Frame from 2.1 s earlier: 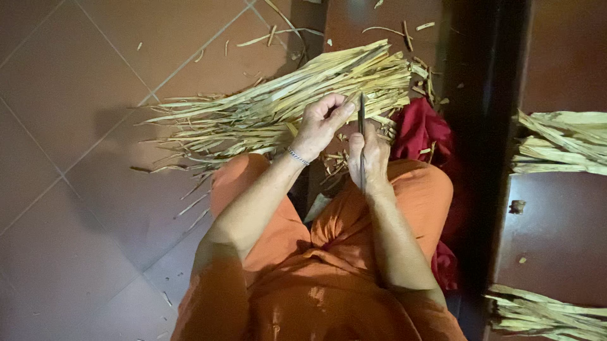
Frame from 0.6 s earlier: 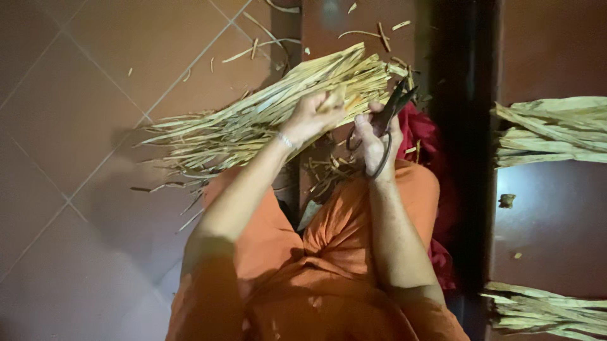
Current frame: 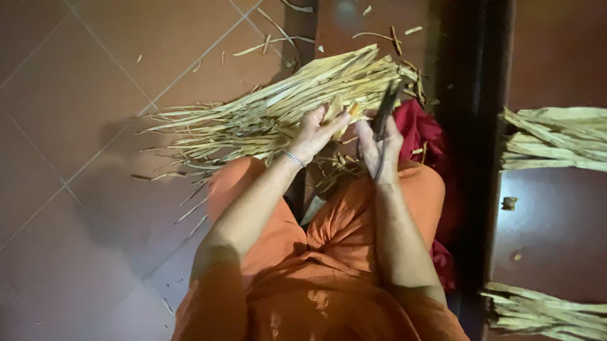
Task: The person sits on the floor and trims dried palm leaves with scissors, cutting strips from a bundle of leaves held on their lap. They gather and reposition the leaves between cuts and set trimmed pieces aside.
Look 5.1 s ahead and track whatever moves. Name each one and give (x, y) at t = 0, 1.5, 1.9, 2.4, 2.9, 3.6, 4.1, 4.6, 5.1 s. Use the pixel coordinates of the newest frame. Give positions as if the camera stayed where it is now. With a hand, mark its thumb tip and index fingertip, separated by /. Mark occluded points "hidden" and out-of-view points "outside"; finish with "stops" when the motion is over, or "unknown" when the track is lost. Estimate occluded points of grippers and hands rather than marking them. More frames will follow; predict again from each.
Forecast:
black metal scissors: (383, 121) (357, 129) (411, 128) (411, 126) (403, 115) (395, 117) (394, 117) (361, 130) (359, 126)
handful of dried palm leaves: (332, 114) (331, 112) (303, 93) (353, 84) (341, 104) (333, 115) (342, 120) (325, 102) (331, 106)
left hand: (346, 118)/(346, 114) (345, 117)/(347, 116) (313, 88)/(317, 90) (365, 89)/(362, 82) (348, 113)/(342, 114) (344, 127)/(341, 116) (354, 127)/(352, 116) (337, 103)/(333, 100) (346, 110)/(343, 109)
right hand: (361, 125)/(366, 116) (356, 133)/(347, 136) (436, 122)/(397, 116) (404, 112)/(400, 110) (377, 115)/(392, 102) (364, 121)/(380, 102) (364, 120)/(380, 102) (353, 124)/(349, 117) (357, 126)/(350, 130)

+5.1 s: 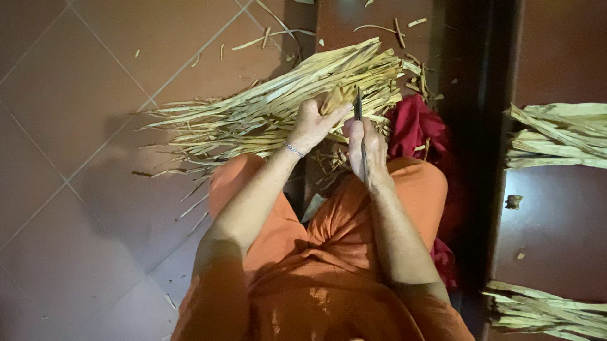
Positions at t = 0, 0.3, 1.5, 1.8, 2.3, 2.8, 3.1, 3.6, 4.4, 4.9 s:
black metal scissors: (360, 123) (359, 122) (449, 131) (405, 113) (395, 111) (389, 113) (367, 113) (353, 122) stops
handful of dried palm leaves: (332, 102) (332, 101) (365, 125) (338, 114) (339, 116) (337, 114) (324, 99) stops
left hand: (347, 107)/(344, 105) (347, 106)/(346, 104) (366, 128)/(371, 126) (351, 127)/(348, 122) (354, 127)/(352, 113) (351, 125)/(350, 117) (340, 106)/(339, 108) (339, 106)/(338, 103) (338, 106)/(334, 113) (341, 116)/(338, 117)
right hand: (358, 123)/(352, 126) (357, 126)/(350, 128) (468, 122)/(443, 113) (381, 114)/(396, 97) (363, 120)/(380, 101) (360, 119)/(372, 108) (354, 120)/(358, 112) (343, 129)/(350, 114) (341, 134)/(347, 121) (343, 129)/(351, 117)

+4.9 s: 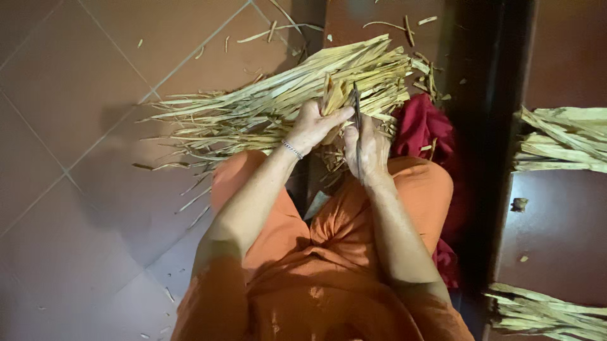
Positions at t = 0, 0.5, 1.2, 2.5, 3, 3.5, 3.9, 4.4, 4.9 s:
black metal scissors: (358, 121) (433, 123) (447, 123) (407, 109) (395, 109) (389, 109) (379, 110) (364, 119) (362, 119)
handful of dried palm leaves: (332, 99) (307, 85) (366, 101) (339, 107) (341, 105) (341, 103) (333, 93) stops
left hand: (347, 113)/(345, 115) (322, 84)/(325, 92) (364, 98)/(362, 108) (351, 128)/(345, 121) (356, 121)/(352, 119) (362, 113)/(358, 111) (350, 102)/(347, 107) stops
right hand: (350, 126)/(357, 115) (457, 119)/(419, 114) (459, 119)/(426, 112) (385, 109)/(395, 102) (369, 115)/(379, 107) (364, 114)/(381, 98) (357, 118)/(369, 105) (360, 121)/(356, 116) (362, 123)/(351, 128)

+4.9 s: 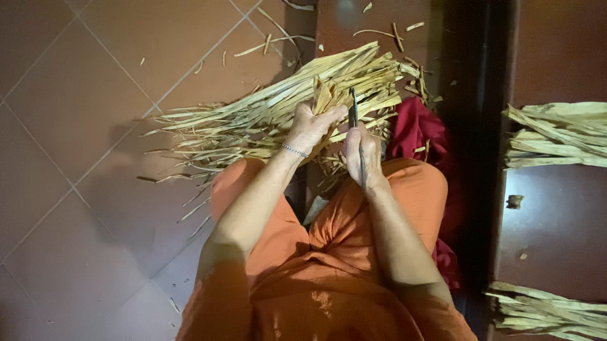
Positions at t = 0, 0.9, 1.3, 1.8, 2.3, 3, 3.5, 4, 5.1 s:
black metal scissors: (355, 123) (446, 129) (449, 130) (399, 116) (401, 115) (358, 128) stops
handful of dried palm leaves: (325, 99) (335, 104) (367, 116) (337, 98) (336, 119) (320, 99) (326, 102) stops
left hand: (343, 110)/(342, 112) (352, 107)/(341, 115) (364, 118)/(371, 113) (352, 115)/(346, 115) (350, 138)/(346, 127) (340, 110)/(338, 105) (345, 111)/(342, 113) stops
right hand: (355, 127)/(345, 133) (459, 115)/(442, 109) (457, 115)/(447, 107) (381, 113)/(383, 112) (378, 117)/(387, 100) (353, 129)/(346, 134) (361, 130)/(350, 139) (354, 131)/(349, 132) (361, 130)/(349, 136)

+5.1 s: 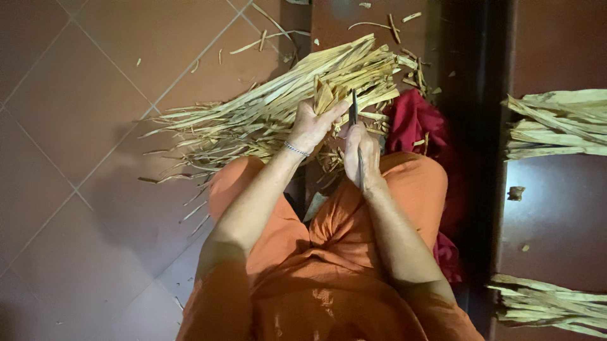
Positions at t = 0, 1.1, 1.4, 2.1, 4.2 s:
black metal scissors: (355, 123) (358, 122) (360, 122) (384, 113) (336, 147)
handful of dried palm leaves: (326, 98) (327, 98) (331, 98) (331, 105) (114, 109)
left hand: (344, 105)/(339, 110) (346, 109)/(343, 107) (349, 109)/(347, 110) (349, 113)/(345, 111) outside
right hand: (358, 125)/(347, 131) (362, 123)/(348, 133) (365, 120)/(347, 137) (360, 117)/(368, 104) (332, 114)/(333, 116)

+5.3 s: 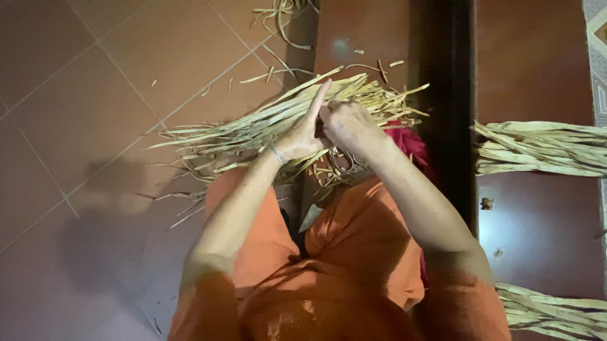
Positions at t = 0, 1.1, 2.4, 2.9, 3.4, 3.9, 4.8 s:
black metal scissors: (340, 152) (347, 133) (360, 129) (360, 131) (352, 135) (375, 127) (384, 128)
left hand: (326, 144)/(330, 78) (290, 87)/(297, 100) (315, 115)/(312, 103) (318, 121)/(316, 106) (318, 124)/(317, 107) (316, 121)/(315, 105) (315, 127)/(308, 105)
right hand: (330, 127)/(330, 117) (342, 141)/(357, 128) (356, 135)/(358, 117) (360, 137)/(353, 133) (336, 146)/(357, 120) (375, 132)/(363, 129) (396, 127)/(368, 131)

